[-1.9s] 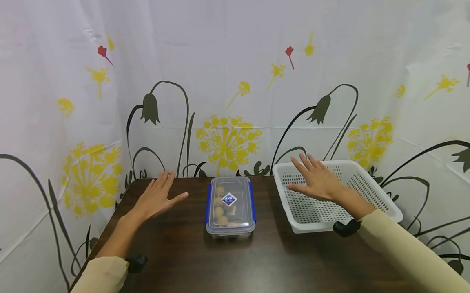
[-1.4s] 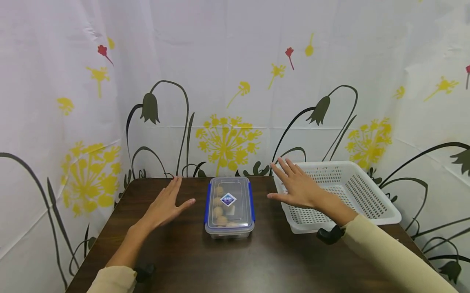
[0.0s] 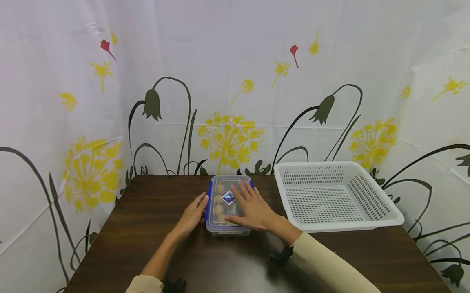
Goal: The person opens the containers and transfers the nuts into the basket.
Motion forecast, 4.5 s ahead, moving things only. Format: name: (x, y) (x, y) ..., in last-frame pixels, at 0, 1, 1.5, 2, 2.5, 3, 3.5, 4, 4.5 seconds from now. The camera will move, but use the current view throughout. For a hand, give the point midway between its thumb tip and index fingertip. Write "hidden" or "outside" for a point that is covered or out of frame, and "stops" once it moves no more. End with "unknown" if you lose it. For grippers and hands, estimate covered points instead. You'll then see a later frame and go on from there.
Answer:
left hand: (198, 194) (202, 193) (199, 196) (197, 196) (198, 191) (220, 194) unknown
right hand: (221, 200) (218, 202) (218, 201) (219, 201) (231, 192) (241, 190) (243, 191) (244, 191) (246, 195)

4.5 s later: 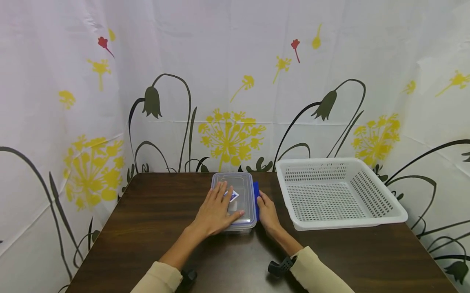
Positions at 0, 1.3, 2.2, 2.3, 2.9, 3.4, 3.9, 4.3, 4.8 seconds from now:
clear plastic lid with blue rim: (233, 199) (231, 199) (231, 199) (231, 198) (231, 193) (231, 179) (235, 166) (242, 166) (236, 169)
left hand: (229, 198) (208, 184) (207, 184) (206, 183) (204, 177) (201, 164) (207, 159) (214, 164) (207, 158)
right hand: (248, 193) (240, 183) (236, 184) (236, 183) (238, 178) (239, 165) (249, 150) (257, 148) (251, 154)

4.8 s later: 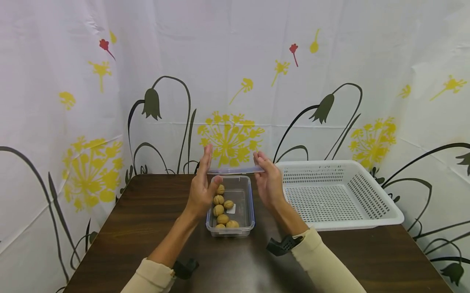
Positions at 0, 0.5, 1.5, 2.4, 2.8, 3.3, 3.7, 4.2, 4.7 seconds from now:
clear plastic lid with blue rim: (235, 170) (224, 172) (184, 191) (166, 214) stops
left hand: (206, 159) (191, 151) (160, 176) (146, 198) (148, 199) (149, 200) (145, 195) (158, 192) (186, 201)
right hand: (250, 156) (235, 164) (186, 196) (165, 223) (166, 226) (167, 228) (160, 224) (182, 216) (213, 206)

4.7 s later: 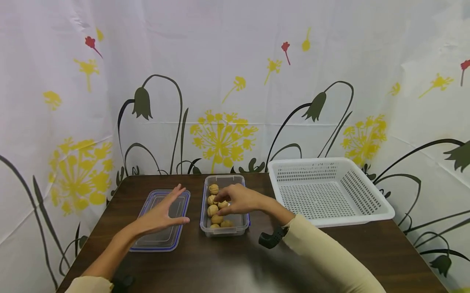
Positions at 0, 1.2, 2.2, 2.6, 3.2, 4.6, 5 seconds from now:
walnut: (227, 224) (227, 224) (228, 222) (229, 212) (242, 192) (291, 182) (293, 188)
left hand: (180, 203) (200, 208) stops
right hand: (207, 206) (219, 222) (219, 221) (221, 212) (234, 192) (281, 183) (285, 188)

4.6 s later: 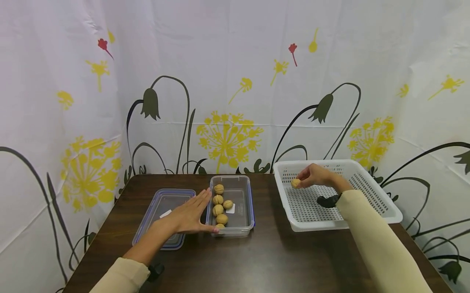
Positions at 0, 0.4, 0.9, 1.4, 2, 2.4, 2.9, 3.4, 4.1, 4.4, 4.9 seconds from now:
right hand: (287, 184) (290, 189) (291, 186) (289, 176) (273, 172) (261, 175) (239, 192) (223, 205) (216, 218) stops

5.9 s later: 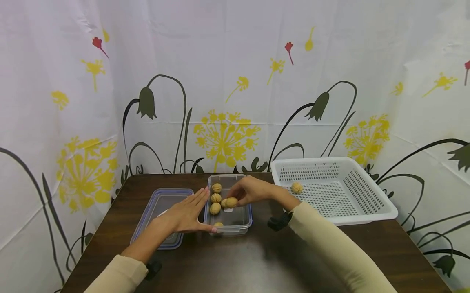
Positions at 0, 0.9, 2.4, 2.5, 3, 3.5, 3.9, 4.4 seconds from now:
walnut: (231, 202) (260, 181) (307, 185) (306, 187) stops
right hand: (223, 201) (253, 181) (297, 187) (298, 188) (298, 187) (293, 179) (282, 175) (259, 181)

